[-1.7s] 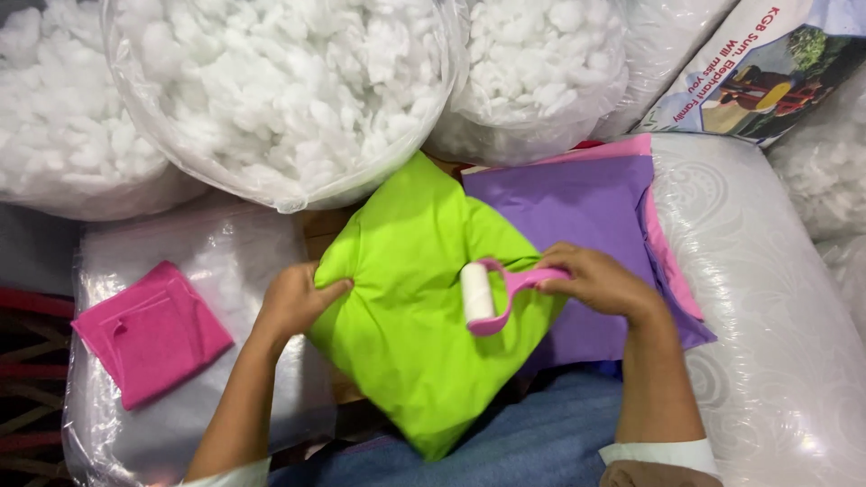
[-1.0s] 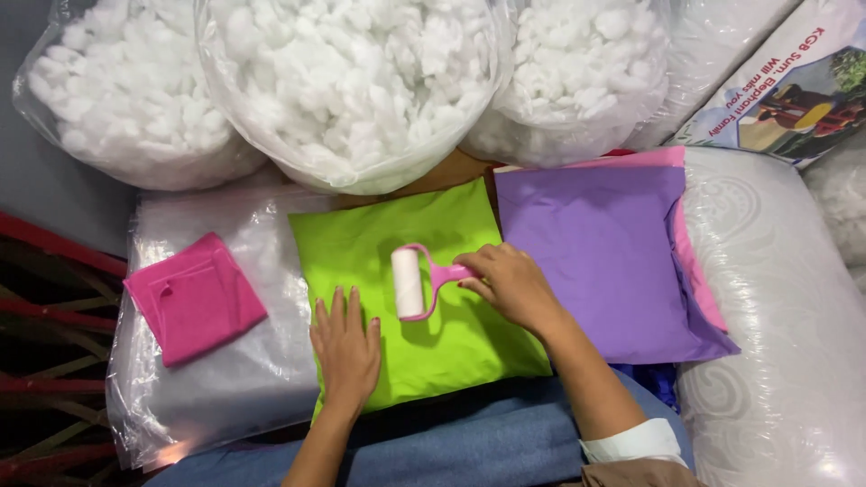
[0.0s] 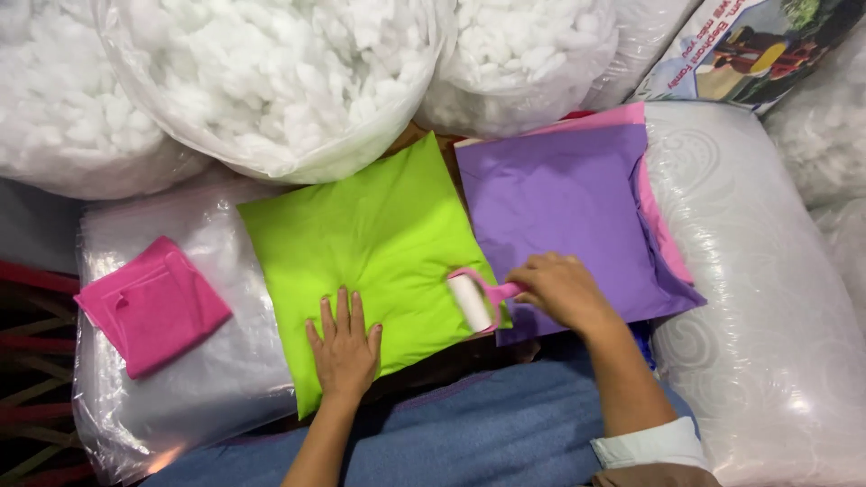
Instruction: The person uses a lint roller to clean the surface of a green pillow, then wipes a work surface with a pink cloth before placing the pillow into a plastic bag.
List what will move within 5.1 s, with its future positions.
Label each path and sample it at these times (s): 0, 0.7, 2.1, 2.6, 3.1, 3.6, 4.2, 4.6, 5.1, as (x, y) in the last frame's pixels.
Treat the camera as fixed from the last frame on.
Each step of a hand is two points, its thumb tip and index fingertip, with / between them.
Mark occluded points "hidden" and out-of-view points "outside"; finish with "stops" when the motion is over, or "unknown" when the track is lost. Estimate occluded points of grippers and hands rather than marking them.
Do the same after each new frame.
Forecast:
lime green pillow: (369, 271) (369, 271) (361, 273) (362, 286) (397, 245) (399, 262) (415, 263) stops
pink lint roller: (487, 298) (433, 213) (565, 204) stops
left hand: (379, 324)/(356, 297) (331, 245)/(305, 224) (453, 358)/(418, 299) (307, 349)/(286, 295) (304, 311)/(296, 291) (363, 283)/(353, 256) (388, 260)/(376, 238) (335, 315)/(321, 283) (364, 288)/(333, 258)
right hand: (515, 300)/(510, 285) (464, 221)/(462, 202) (434, 234)/(452, 220) (420, 270)/(470, 147) (476, 251)/(498, 244) (423, 256)/(433, 237) (409, 251)/(415, 222) (367, 282)/(364, 249) (445, 244)/(463, 208)

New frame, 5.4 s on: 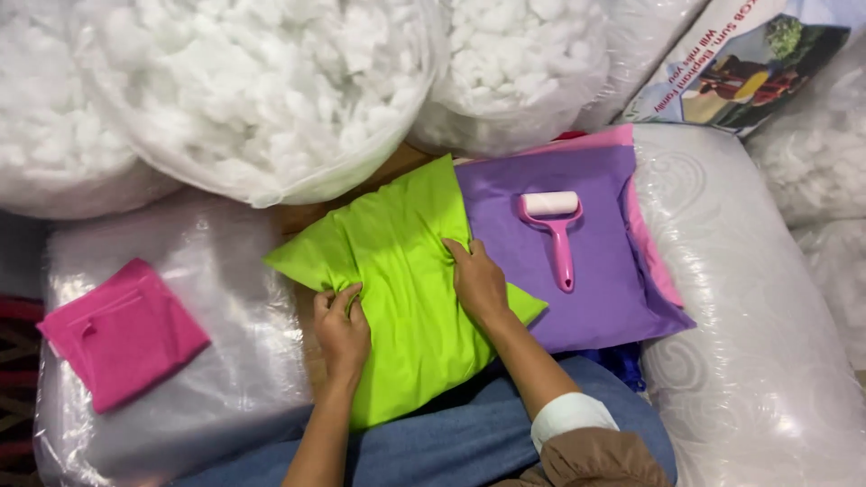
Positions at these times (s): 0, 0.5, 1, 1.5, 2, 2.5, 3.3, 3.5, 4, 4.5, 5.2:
lime green pillow: (403, 284) (558, 230) (558, 239) (557, 246) stops
pink cloth: (122, 333) (122, 333) (122, 333) (122, 333) (122, 333) (214, 295) (337, 253) (337, 253) (347, 241) (394, 295) (322, 341)
clear plastic zip bag: (169, 345) (169, 345) (169, 345) (169, 345) (169, 345) (214, 340) (322, 306) (302, 316) stops
left hand: (353, 303)/(358, 287) (504, 259)/(505, 237) (526, 277)/(522, 247) (233, 349)/(198, 331) (207, 348)/(162, 338) (252, 356)/(225, 320) (290, 293)/(256, 268) (280, 283)/(241, 267) (266, 298)/(237, 276) (294, 342)/(271, 318) (287, 343)/(260, 321)
right hand: (462, 260)/(445, 241) (634, 224)/(647, 201) (534, 253)/(551, 222) (289, 352)/(278, 311) (228, 312)/(224, 291) (276, 339)/(280, 333) (371, 308)/(391, 275) (333, 287)/(347, 243) (344, 259)/(351, 243) (383, 321)/(377, 281) (305, 371)/(307, 351)

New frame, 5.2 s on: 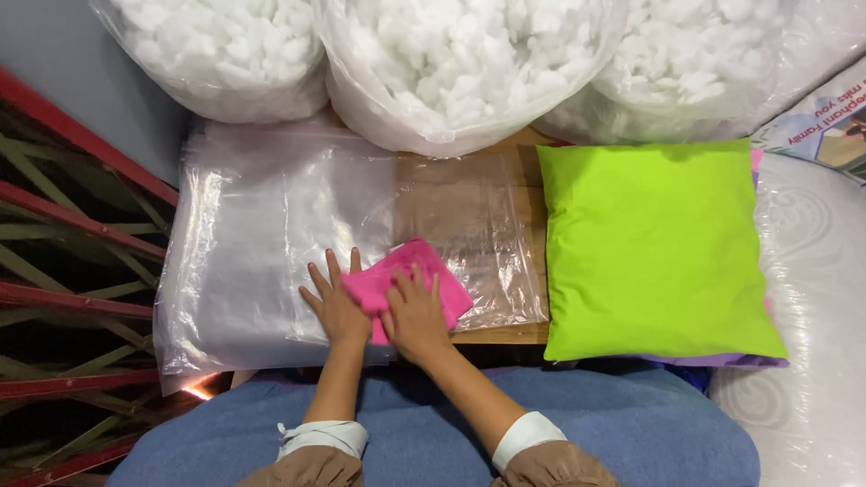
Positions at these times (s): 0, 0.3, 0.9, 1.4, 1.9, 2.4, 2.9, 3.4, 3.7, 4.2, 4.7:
pink cloth: (409, 285) (515, 275) (472, 298) (464, 294) (457, 287) (434, 257) (422, 225) (421, 206) (506, 191) (503, 249) (501, 288)
clear plastic zip bag: (413, 248) (413, 248) (413, 248) (413, 248) (395, 279) (399, 274) (388, 256) (388, 256) (388, 256) (376, 268) (381, 268)
left hand: (375, 280)/(353, 253) (373, 280)/(347, 260) (398, 304)/(377, 276) (402, 303)/(387, 271) (411, 334)/(388, 301) (379, 279)/(360, 243) (380, 230)/(362, 207) (388, 212)/(374, 193) (386, 204)/(372, 180) (412, 268)/(395, 240) (422, 259)/(411, 239)
right hand: (386, 310)/(390, 292) (501, 289)/(513, 275) (457, 315)/(452, 286) (447, 320)/(435, 282) (439, 308)/(425, 270) (415, 282)/(395, 246) (402, 250)/(387, 218) (400, 233)/(393, 197) (492, 201)/(489, 170) (496, 277)/(488, 241) (518, 336)/(501, 283)

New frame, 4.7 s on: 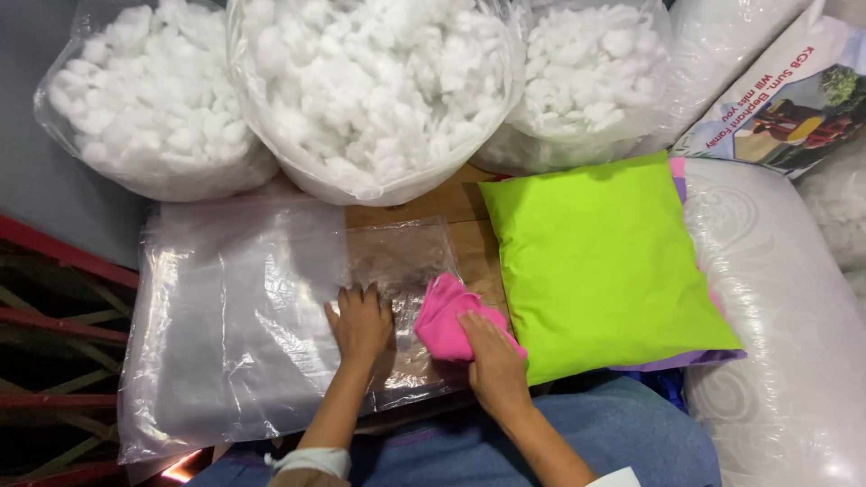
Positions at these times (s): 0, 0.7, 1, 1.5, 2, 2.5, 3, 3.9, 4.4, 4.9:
pink cloth: (460, 321) (447, 330) (488, 317) (479, 298) (401, 327) (437, 314) (442, 280) (390, 298) (375, 321) (368, 357)
clear plastic zip bag: (345, 318) (387, 314) (378, 300) (324, 300) (329, 304) (325, 287) (356, 284) (360, 307) stops
left hand: (387, 303)/(375, 285) (429, 258)/(420, 263) (405, 270)/(407, 265) (202, 267)/(208, 267) (245, 342)/(200, 365) (274, 322)/(229, 269) (262, 295)/(278, 297) (350, 323)/(334, 298) (335, 302)/(311, 281) (335, 360)/(313, 337)
right hand: (486, 365)/(461, 316) (453, 355)/(460, 338) (496, 343)/(506, 333) (495, 300)/(491, 275) (409, 353)/(410, 335) (442, 342)/(448, 329) (460, 300)/(450, 264) (386, 330)/(370, 301) (376, 359)/(375, 338) (367, 395)/(366, 370)

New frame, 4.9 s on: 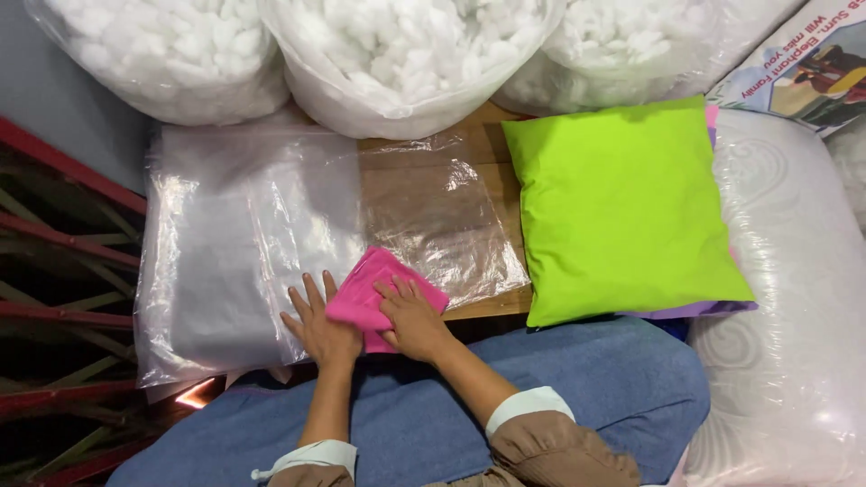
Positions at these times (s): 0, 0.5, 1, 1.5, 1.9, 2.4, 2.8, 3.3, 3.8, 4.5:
pink cloth: (382, 296) (396, 298) (433, 266) (427, 262) (411, 240) (384, 204) (442, 190) (427, 184) (457, 176) (487, 169)
clear plastic zip bag: (382, 241) (382, 241) (382, 241) (372, 262) (379, 266) (371, 256) (371, 256) (371, 256) (371, 256) (363, 213)
left hand: (350, 297)/(327, 274) (359, 304)/(338, 279) (382, 274)/(366, 242) (367, 288)/(335, 264) (352, 247)/(324, 228) (331, 213)/(308, 195) (347, 209)/(324, 190) (351, 215)/(326, 195) (355, 204)/(332, 176) (308, 162)/(308, 165)
right hand: (381, 333)/(379, 309) (398, 335)/(393, 308) (432, 297)/(425, 256) (392, 291)/(389, 260) (384, 259)/(368, 237) (362, 228)/(345, 198) (418, 202)/(416, 165) (411, 200)/(400, 170) (450, 188)/(435, 164) (509, 168)/(508, 145)

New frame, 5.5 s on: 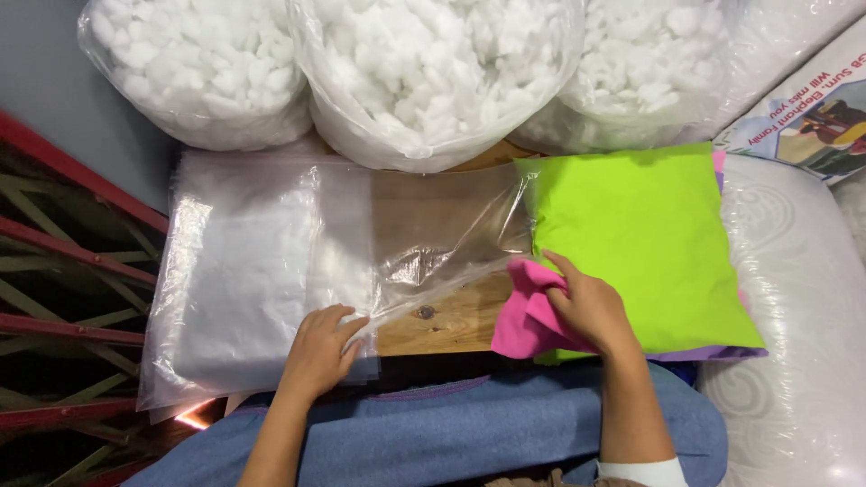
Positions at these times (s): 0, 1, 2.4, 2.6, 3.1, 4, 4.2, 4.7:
pink cloth: (537, 311) (456, 226) (507, 279) (430, 298) (432, 277) (449, 215) (413, 210) (465, 242)
clear plastic zip bag: (413, 250) (387, 276) (387, 276) (387, 276) (381, 294) (369, 279) stops
left hand: (359, 341)/(365, 323) (338, 240)/(313, 221) (374, 309)/(343, 289) (397, 291)/(378, 265) (410, 339)/(387, 308) (349, 244)/(326, 229) (357, 229)/(339, 209) (385, 258)/(366, 234)
right hand: (553, 291)/(548, 257) (435, 235)/(455, 195) (508, 307)/(499, 274) (426, 336)/(405, 304) (427, 297)/(426, 265) (441, 223)/(431, 201) (399, 213)/(389, 195) (443, 257)/(437, 227)

